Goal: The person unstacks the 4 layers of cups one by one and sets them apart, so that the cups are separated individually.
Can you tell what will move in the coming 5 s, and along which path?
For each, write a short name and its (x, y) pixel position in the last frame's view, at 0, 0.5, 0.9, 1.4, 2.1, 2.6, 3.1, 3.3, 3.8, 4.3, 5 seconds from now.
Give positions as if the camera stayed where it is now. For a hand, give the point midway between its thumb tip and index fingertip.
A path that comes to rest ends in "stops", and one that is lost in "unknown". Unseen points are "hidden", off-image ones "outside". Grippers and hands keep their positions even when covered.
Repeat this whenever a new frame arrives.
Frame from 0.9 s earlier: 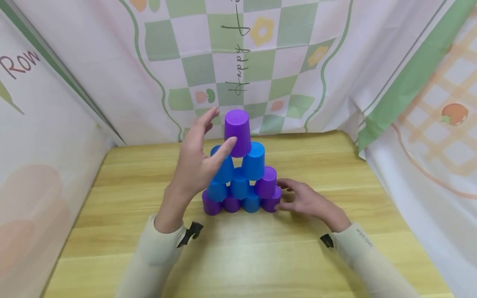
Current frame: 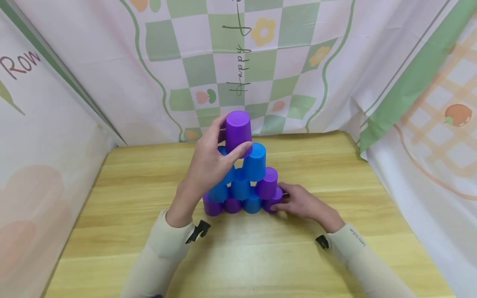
purple plastic cup: (238, 133) (229, 132) (205, 129) (182, 133) (158, 149) (146, 161) (139, 167) (140, 168) (141, 171) (144, 175) (145, 175)
left hand: (252, 129) (241, 128) (217, 125) (193, 128) (169, 145) (156, 158) (149, 165) (149, 166) (149, 169) (151, 174) (153, 175)

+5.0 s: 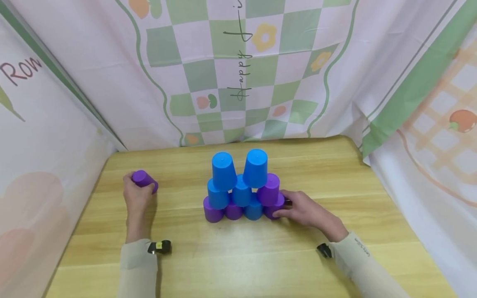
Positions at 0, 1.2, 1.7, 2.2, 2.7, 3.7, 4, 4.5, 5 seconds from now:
blue plastic cup: (224, 171) (224, 171) (224, 171) (224, 171) (224, 171) (223, 169) (219, 168) (203, 165) (188, 166)
left hand: (153, 180) (156, 158) (183, 154) (224, 159) (236, 158) (236, 159) (232, 159) (215, 156) (199, 157)

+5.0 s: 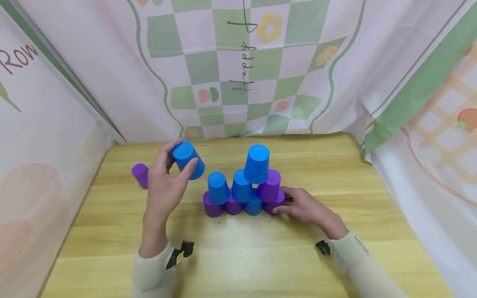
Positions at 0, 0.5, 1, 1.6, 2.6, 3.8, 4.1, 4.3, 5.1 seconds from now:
blue plastic cup: (189, 161) (180, 161) (175, 163) (171, 164) (167, 168) (164, 171) stops
left hand: (200, 152) (192, 153) (185, 154) (181, 156) (177, 160) (173, 164) stops

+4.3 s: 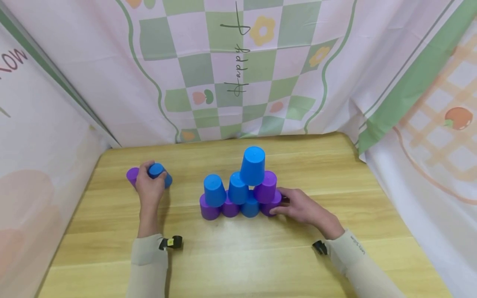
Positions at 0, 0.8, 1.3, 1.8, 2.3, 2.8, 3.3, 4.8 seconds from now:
left hand: (168, 167) (168, 168) (168, 167) (166, 161) (166, 156) (170, 153) (179, 152) (230, 148)

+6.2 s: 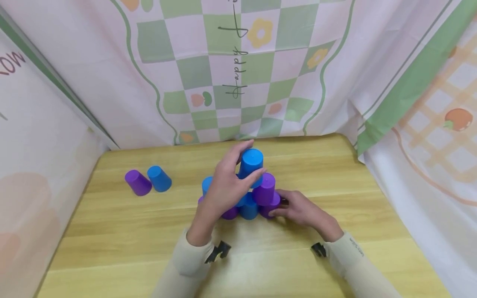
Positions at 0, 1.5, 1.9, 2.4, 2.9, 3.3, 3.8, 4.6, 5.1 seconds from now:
blue plastic cup: (251, 168) (246, 166) (230, 165) (194, 166) (159, 173) (147, 182) (147, 195) (134, 204) (131, 205)
left hand: (269, 156) (263, 155) (246, 154) (205, 155) (170, 162) (159, 169) (159, 184) (145, 195) (142, 196)

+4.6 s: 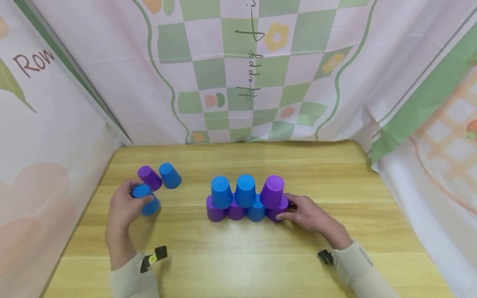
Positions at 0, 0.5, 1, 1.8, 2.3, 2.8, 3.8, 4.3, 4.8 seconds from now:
left hand: (157, 191) (153, 192) (155, 193) (155, 194) (153, 189) (148, 183) (177, 169) (211, 173) (229, 177)

